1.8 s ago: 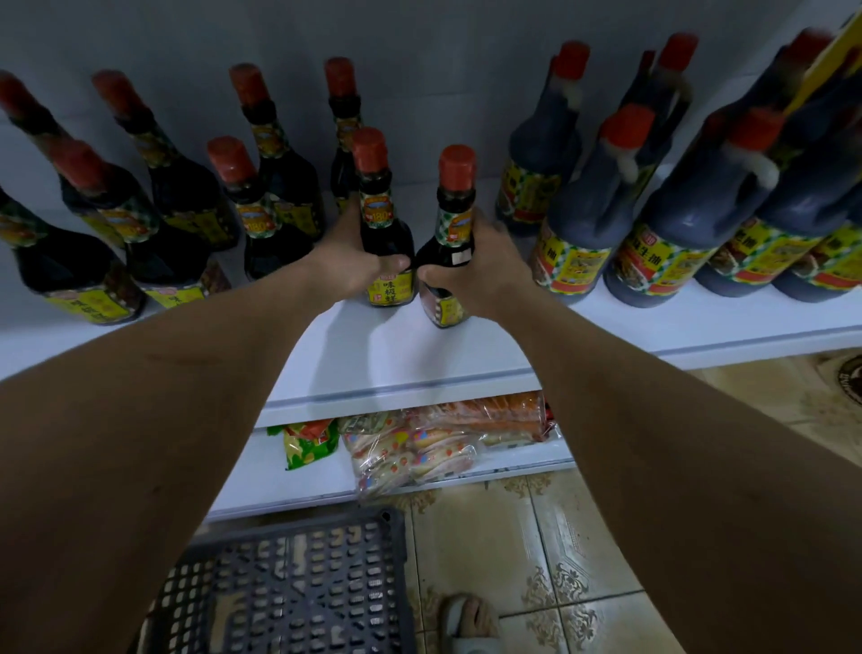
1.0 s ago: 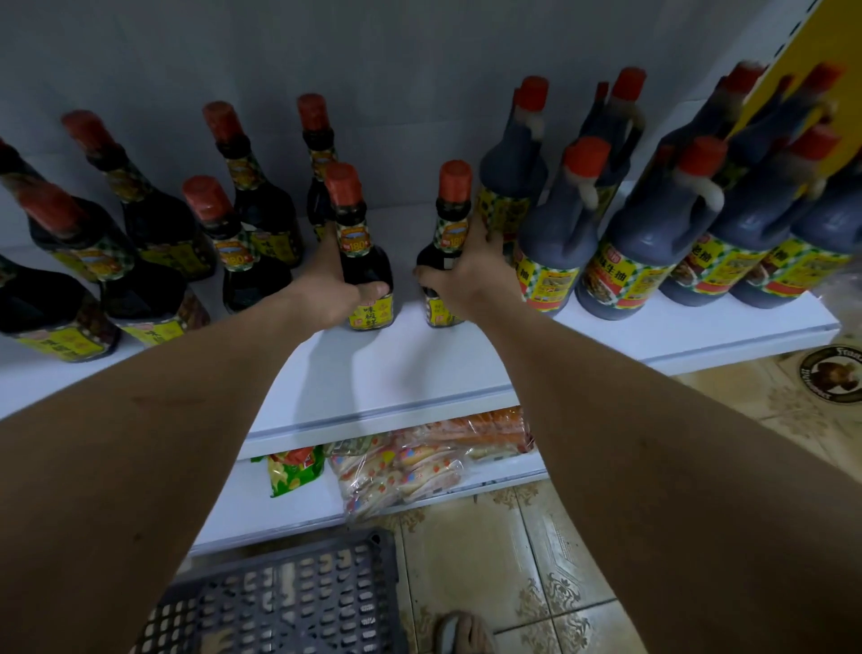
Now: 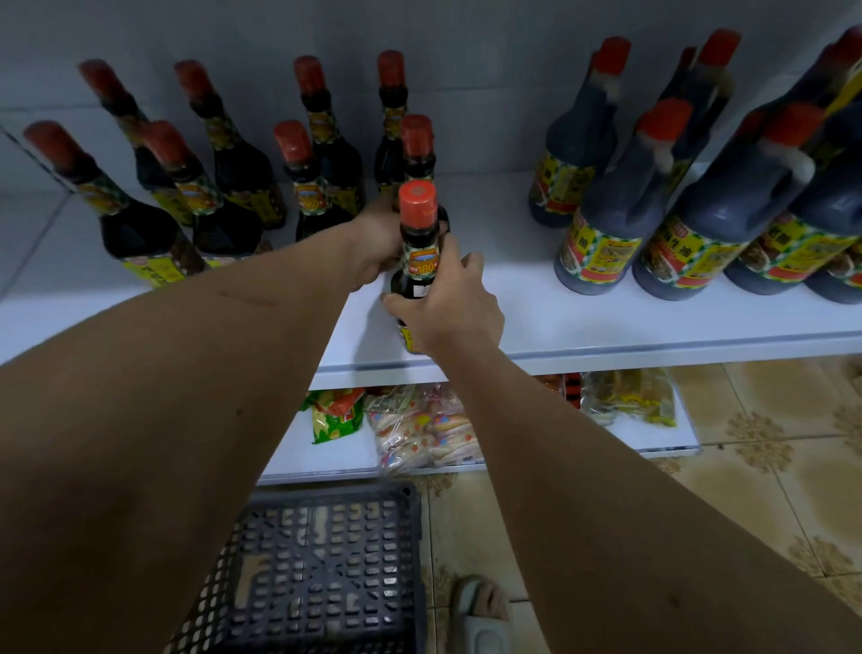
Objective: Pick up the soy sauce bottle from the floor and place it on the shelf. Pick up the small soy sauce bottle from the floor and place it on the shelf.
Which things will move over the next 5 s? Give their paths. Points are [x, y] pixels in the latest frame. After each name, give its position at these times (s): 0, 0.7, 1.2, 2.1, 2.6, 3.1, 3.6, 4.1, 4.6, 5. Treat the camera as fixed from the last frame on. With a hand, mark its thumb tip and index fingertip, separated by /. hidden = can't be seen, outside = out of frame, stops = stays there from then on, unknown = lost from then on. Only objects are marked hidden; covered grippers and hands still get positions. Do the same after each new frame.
soy sauce bottle with yellow label: [420, 175] [422, 206] [422, 206] [422, 206] [422, 206] [422, 206] hidden hidden hidden hidden
soy sauce bottle with yellow label: [419, 274] [436, 273] [440, 257] [440, 257] [440, 257] [440, 257] [440, 257] hidden hidden hidden
left hand: [440, 223]/[430, 229] [366, 194]/[366, 180] [147, 527]/[193, 446] unknown
right hand: [389, 294]/[437, 243] [389, 295]/[453, 246] [258, 473]/[332, 355] unknown

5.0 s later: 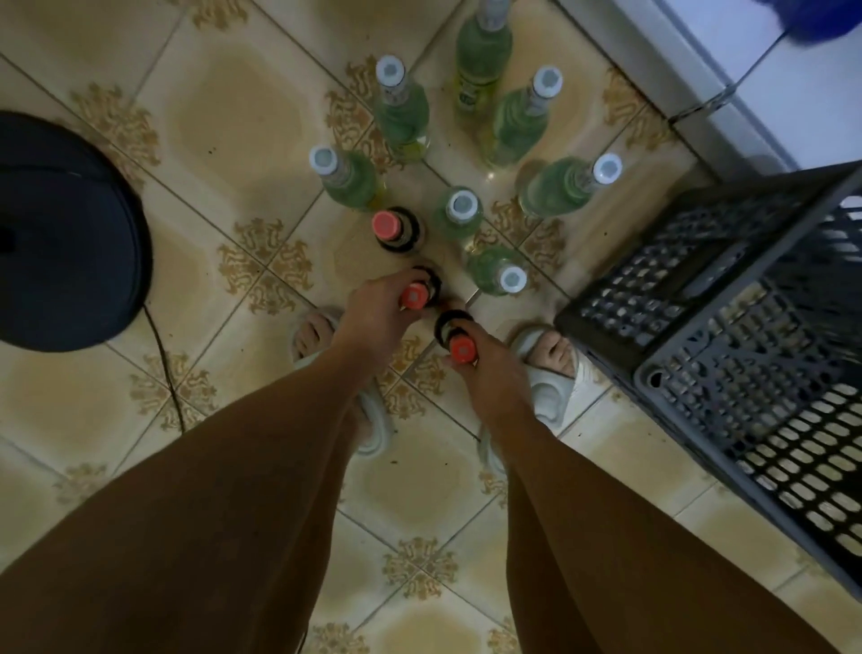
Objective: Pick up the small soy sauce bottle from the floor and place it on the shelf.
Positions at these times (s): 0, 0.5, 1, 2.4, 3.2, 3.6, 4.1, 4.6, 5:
small soy sauce bottle with orange label: [420, 290] [367, 277] hidden hidden hidden hidden hidden hidden hidden
small soy sauce bottle with orange label: [458, 334] [494, 348] hidden hidden hidden hidden hidden hidden hidden
left hand: [427, 311]/[425, 276] [374, 307]/[385, 225] unknown
right hand: [448, 355]/[453, 325] [473, 380]/[495, 317] unknown

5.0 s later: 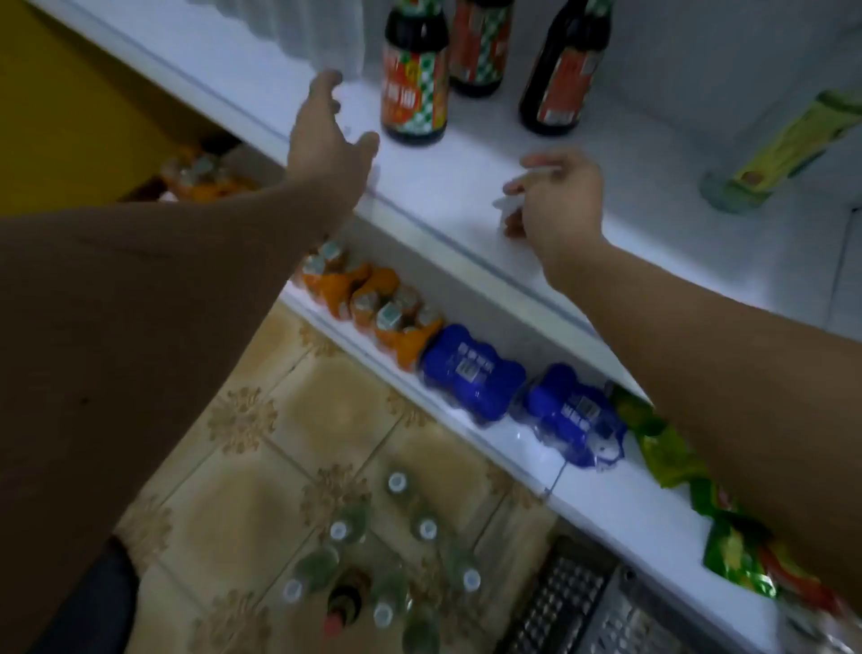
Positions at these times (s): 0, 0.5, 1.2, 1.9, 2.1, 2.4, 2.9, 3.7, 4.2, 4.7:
small soy sauce bottle with orange label: [346, 600] [346, 600] [342, 602] outside [335, 643] [319, 592] [350, 346] [520, 113] [533, 68] [524, 82]
left hand: [367, 134]/[335, 82] [262, 444]/[264, 422] [264, 643]/[280, 644] outside outside/[332, 638] outside/[327, 574] [330, 403]/[368, 352] [573, 117]/[553, 70] [578, 82]/[545, 36] [563, 67]/[510, 35]
right hand: [529, 194]/[516, 179] [356, 443]/[343, 447] [332, 637]/[327, 612] outside outside [246, 606]/[283, 535] [307, 488]/[330, 403] [472, 214]/[517, 159] [477, 172]/[527, 132] [476, 160]/[533, 131]

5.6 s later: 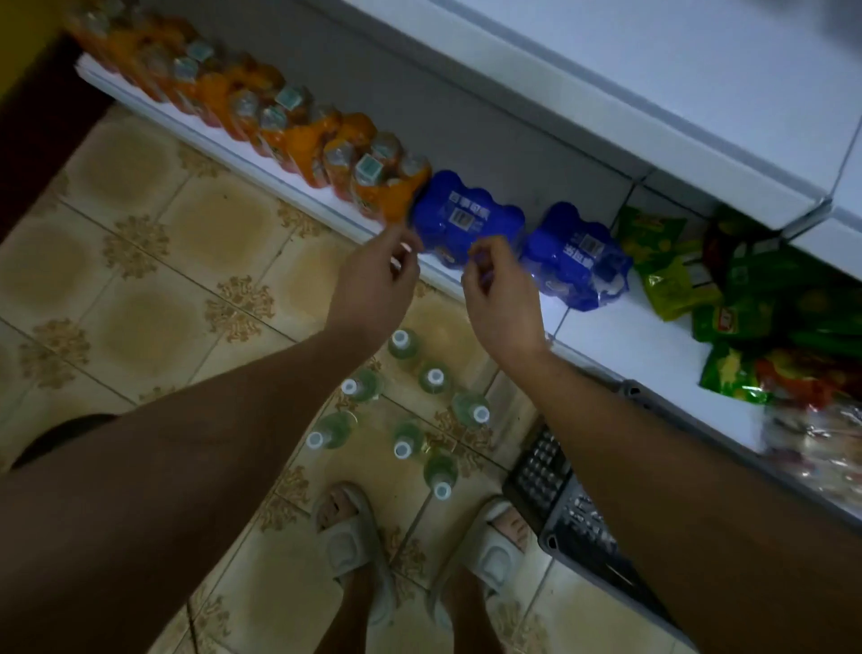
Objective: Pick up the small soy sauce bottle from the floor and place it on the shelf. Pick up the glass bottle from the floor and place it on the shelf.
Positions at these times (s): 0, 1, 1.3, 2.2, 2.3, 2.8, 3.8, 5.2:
clear glass bottle with white cap: [434, 378] [435, 377] [432, 387] [563, 227] [647, 143] outside outside outside
clear glass bottle with white cap: [470, 409] [477, 408] [496, 405] [685, 316] [815, 258] outside outside outside
left hand: [414, 261]/[421, 256] [446, 385]/[437, 368] [444, 382]/[436, 366] [698, 75]/[650, 104] outside unknown
right hand: [463, 271]/[473, 263] [472, 419]/[479, 400] [485, 413]/[494, 392] [792, 196]/[763, 228] outside unknown

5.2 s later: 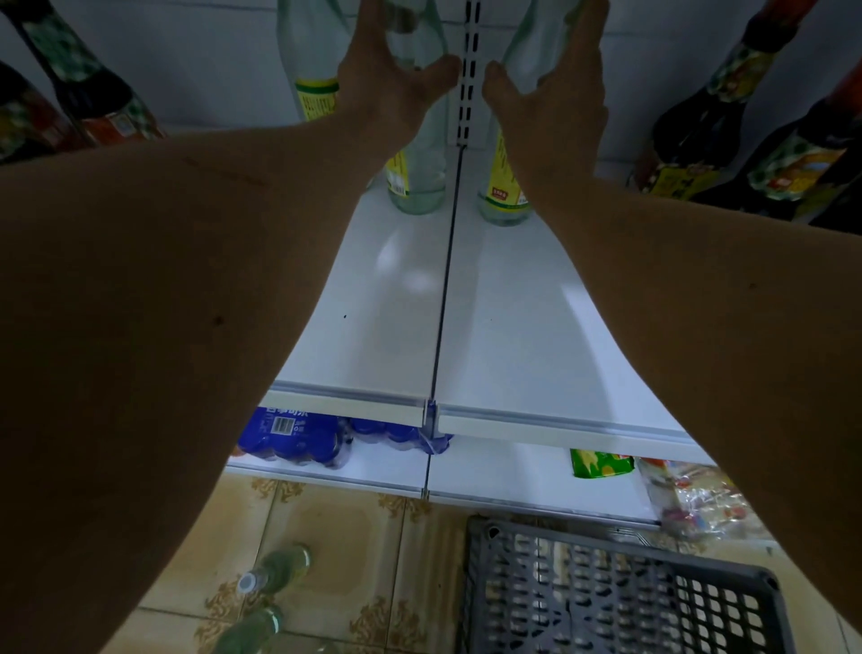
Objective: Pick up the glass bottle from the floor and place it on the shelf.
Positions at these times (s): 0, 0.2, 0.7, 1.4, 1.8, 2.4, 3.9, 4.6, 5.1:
clear glass bottle with white cap: [415, 115] [424, 112] [423, 104] hidden hidden hidden hidden outside outside
clear glass bottle with white cap: [523, 121] [523, 117] [528, 115] hidden hidden hidden hidden [493, 1] [493, 1]
clear glass bottle with white cap: outside outside outside outside outside outside outside [10, 449] [162, 170]
clear glass bottle with white cap: outside outside outside outside outside outside outside [160, 548] [308, 208]
left hand: [458, 59]/[407, 21] [462, 51]/[413, 14] [457, 123]/[379, 69] [218, 407]/[241, 399] outside outside outside/[236, 647] outside outside
right hand: [492, 62]/outside [494, 54]/outside [483, 125]/[568, 75] [356, 431]/[352, 424] outside outside outside [57, 408]/[173, 429] [248, 11]/[313, 18]

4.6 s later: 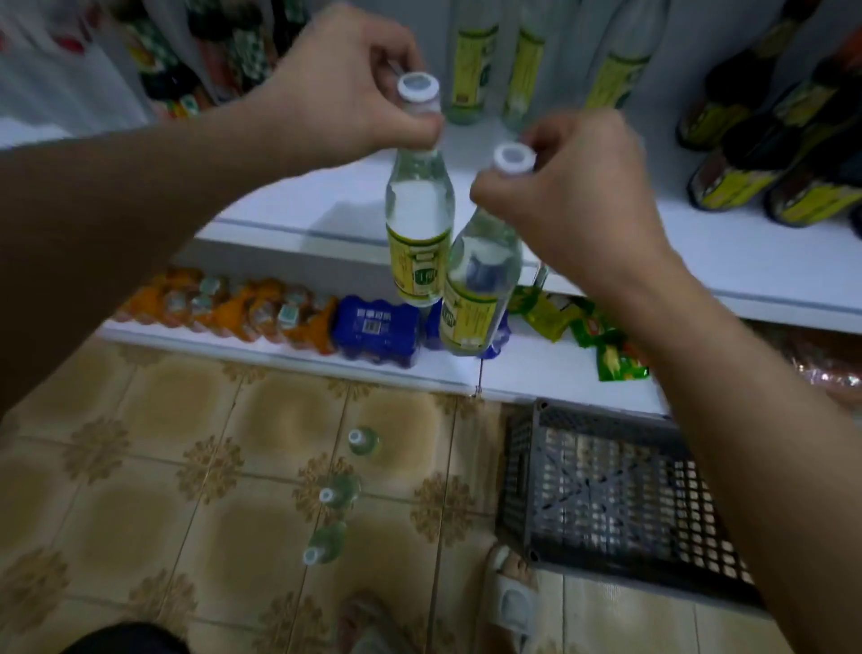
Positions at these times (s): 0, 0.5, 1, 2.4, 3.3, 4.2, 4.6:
clear glass bottle with white cap: [419, 209] [459, 80] [454, 89] [455, 83] hidden hidden hidden
clear glass bottle with white cap: [482, 263] [534, 103] [537, 103] [527, 89] hidden hidden hidden
left hand: [438, 116]/[416, 107] outside outside [499, 48]/[462, 15] [296, 495]/[289, 484] [338, 535]/[327, 527] [332, 526]/[322, 522]
right hand: [496, 166]/[530, 183] outside outside/[586, 5] [501, 33]/[527, 53] [331, 462]/[330, 455] [333, 508]/[326, 482] [346, 507]/[343, 485]

